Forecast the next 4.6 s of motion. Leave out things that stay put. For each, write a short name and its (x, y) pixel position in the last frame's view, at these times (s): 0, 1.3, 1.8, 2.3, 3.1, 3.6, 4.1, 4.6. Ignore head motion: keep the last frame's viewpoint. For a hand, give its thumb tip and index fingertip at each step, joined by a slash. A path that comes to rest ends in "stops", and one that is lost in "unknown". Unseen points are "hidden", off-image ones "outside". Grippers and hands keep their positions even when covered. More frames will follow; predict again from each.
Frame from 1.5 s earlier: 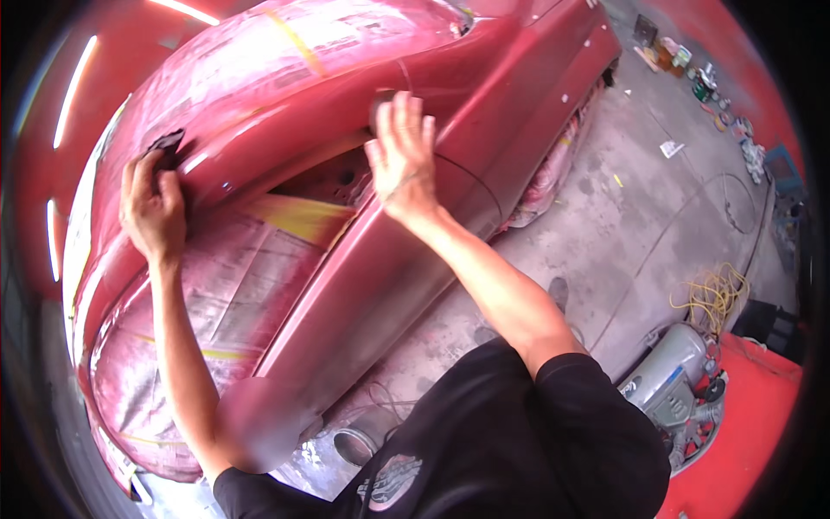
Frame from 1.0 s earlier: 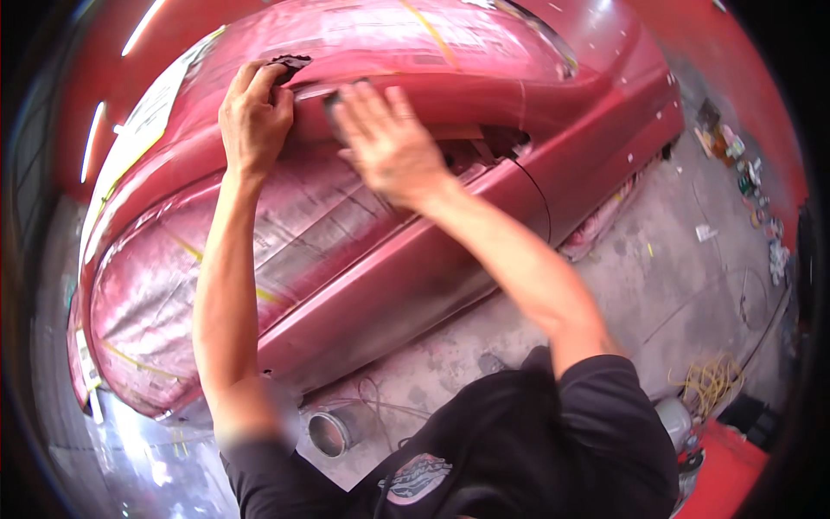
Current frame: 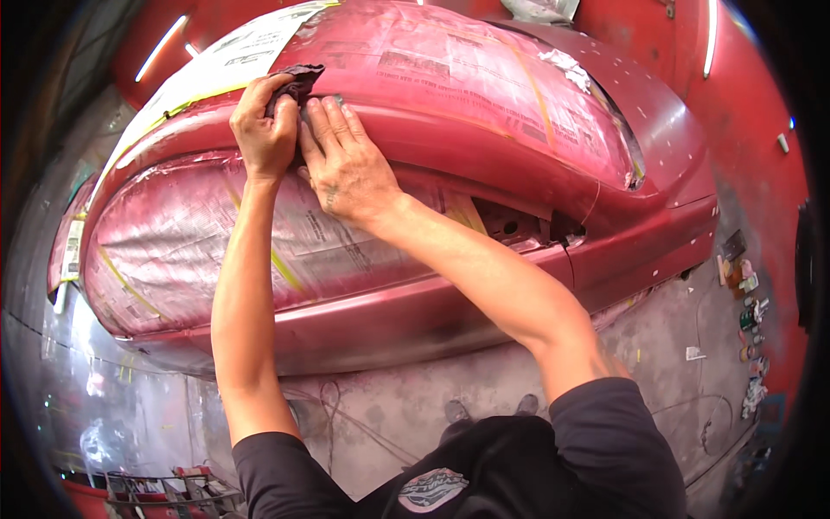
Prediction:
gray sandpaper block with yellow backing: (324, 109) (555, 179) (519, 153) (477, 126) (549, 309) (611, 343) (542, 341) (442, 332)
purple rag: (297, 84) (284, 90) (275, 88) (282, 86) (519, 153) (635, 210) (575, 306) (474, 349)
left hand: (284, 98)/(288, 76) (272, 98)/(275, 79) (261, 93)/(268, 76) (269, 96)/(275, 78) (515, 169)/(521, 161) (625, 232)/(631, 218) (577, 326)/(577, 297) (444, 332)/(466, 317)
right hand: (305, 167)/(309, 122) (508, 211)/(542, 182) (497, 211)/(537, 189) (432, 170)/(459, 132) (558, 330)/(557, 312) (623, 349)/(619, 336) (587, 295)/(562, 288) (469, 347)/(452, 314)

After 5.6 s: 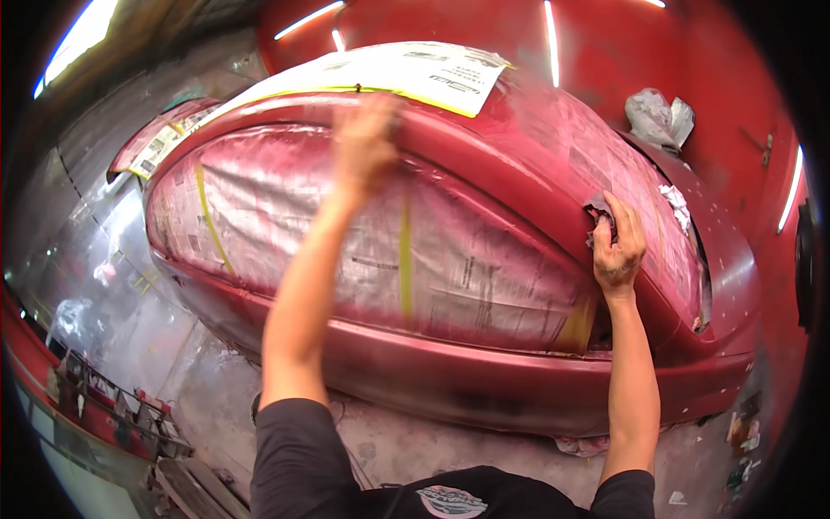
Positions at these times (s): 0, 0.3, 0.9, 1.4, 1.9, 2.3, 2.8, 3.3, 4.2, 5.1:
gray sandpaper block with yellow backing: (386, 119) (456, 150) (301, 104) (300, 102) (352, 119) (354, 131) (334, 130) (283, 124) (360, 139) (483, 190)
left hand: (395, 130)/(398, 101) (457, 157)/(460, 128) (313, 105)/(311, 93) (315, 100)/(312, 93) (359, 124)/(353, 97) (366, 131)/(353, 109) (344, 137)/(341, 115) (290, 122)/(285, 106) (369, 143)/(365, 115) (485, 213)/(501, 179)
right hand: (606, 219)/(608, 193) (608, 220)/(609, 194) (602, 231)/(604, 204) (603, 234)/(603, 207) (610, 229)/(610, 201) (614, 226)/(613, 199) (622, 225)/(622, 200) (615, 227)/(616, 200) (609, 221)/(610, 196) (603, 223)/(604, 199)

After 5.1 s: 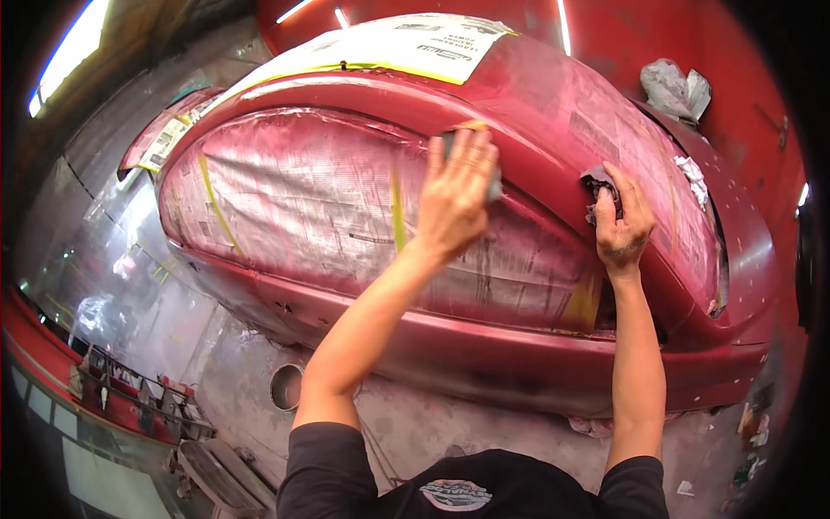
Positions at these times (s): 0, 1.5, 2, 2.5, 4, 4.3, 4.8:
gray sandpaper block with yellow backing: (475, 158) (452, 145) (384, 108) (325, 95) (239, 100) (343, 82) (337, 103)
purple rag: (599, 192) (595, 191) (602, 191) (546, 149) (554, 151) (547, 150) (539, 145)
left hand: (479, 183)/(494, 146) (449, 167)/(470, 132) (396, 122)/(394, 94) (332, 106)/(334, 81) (259, 91)/(266, 78) (332, 88)/(335, 78) (332, 114)/(336, 85)
right hand: (607, 193)/(609, 167) (604, 193)/(602, 166) (613, 193)/(610, 164) (557, 145)/(554, 119) (564, 143)/(568, 120) (555, 144)/(558, 117) (548, 141)/(548, 114)

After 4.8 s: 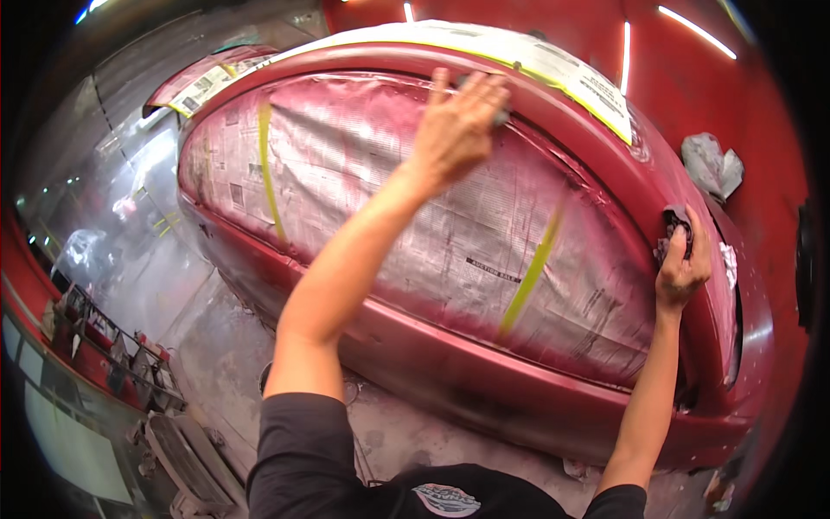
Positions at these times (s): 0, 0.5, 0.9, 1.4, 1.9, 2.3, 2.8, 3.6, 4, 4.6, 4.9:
gray sandpaper block with yellow backing: (485, 101) (444, 76) (392, 68) (337, 63) (319, 56) (328, 55) (329, 62) (288, 258) (333, 288) (447, 370) (466, 396)
purple rag: (674, 228) (665, 203) (684, 201) (703, 215) (704, 221) (700, 216) (700, 218) (277, 42) (338, 41) (634, 146) (704, 285)
left hand: (475, 110)/(489, 81) (437, 87)/(444, 59) (382, 78)/(391, 55) (329, 71)/(335, 62) (304, 60)/(310, 59) (327, 57)/(336, 48) (328, 74)/(334, 52) (274, 276)/(287, 265) (307, 295)/(326, 290) (416, 369)/(433, 366) (444, 393)/(453, 387)
right hand: (684, 229)/(689, 205) (672, 203)/(677, 181) (690, 202)/(694, 182) (710, 215)/(714, 199) (711, 222)/(716, 205) (704, 215)/(708, 197) (705, 219)/(712, 205) (272, 59)/(285, 50) (332, 52)/(350, 44) (620, 161)/(638, 151) (693, 297)/(708, 289)

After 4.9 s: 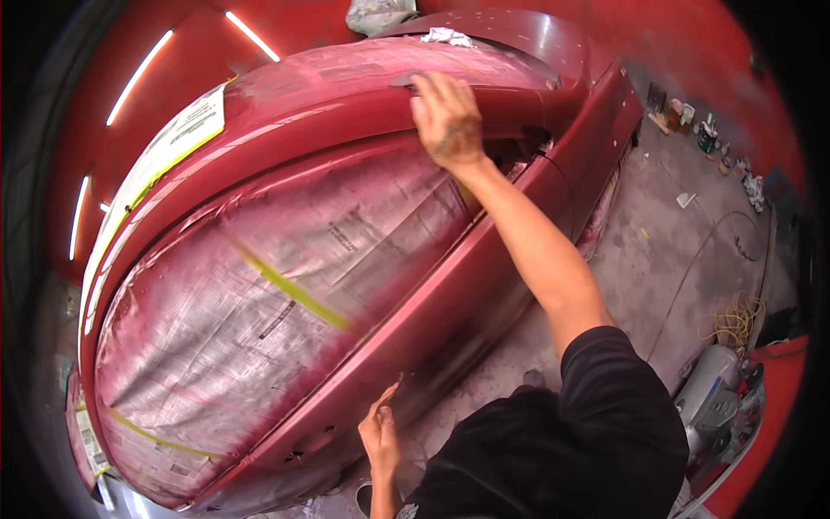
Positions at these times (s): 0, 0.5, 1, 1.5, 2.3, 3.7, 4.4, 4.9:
gray sandpaper block with yellow backing: (403, 381) (417, 391) (419, 405) (368, 495) (310, 498) hidden outside outside
purple rag: (409, 82) (553, 88) (465, 330) (316, 380) (120, 410) hidden hidden outside
left hand: (386, 404)/(390, 388) (406, 411)/(408, 401) (398, 416)/(407, 395) (360, 505)/(361, 486) (301, 510)/(307, 496) outside outside outside/(228, 515)
right hand: (413, 100)/(417, 77) (550, 104)/(551, 91) (475, 332)/(464, 313) (388, 508)/(366, 497) (109, 409)/(104, 399) (105, 447)/(98, 438) outside outside

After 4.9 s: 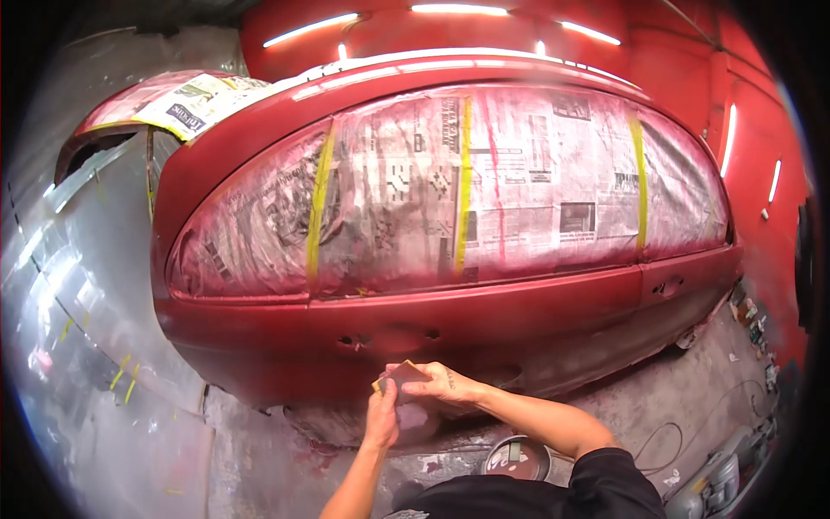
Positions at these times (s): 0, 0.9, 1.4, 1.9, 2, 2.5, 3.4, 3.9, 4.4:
gray sandpaper block with yellow backing: (402, 380) (387, 84) (449, 59) (407, 64) (372, 73) (448, 61) (473, 72) (480, 57) (455, 70)
purple rag: (411, 415) (357, 371) (338, 379) (333, 389) (331, 399) (332, 406) (363, 400) (376, 392) (379, 386)
left hand: (387, 380)/(401, 372) (364, 369)/(371, 357) (345, 383)/(334, 351) (343, 385)/(348, 373) (339, 396)/(344, 384) (338, 404)/(345, 392) (372, 399)/(379, 387) (382, 389)/(389, 377) (386, 380)/(389, 365)
right hand: (405, 384)/(390, 374) (392, 83)/(389, 82) (433, 67)/(428, 58) (395, 71)/(394, 62) (361, 83)/(360, 77) (429, 68)/(430, 67) (456, 76)/(450, 72) (457, 61)/(460, 64) (454, 74)/(451, 65)

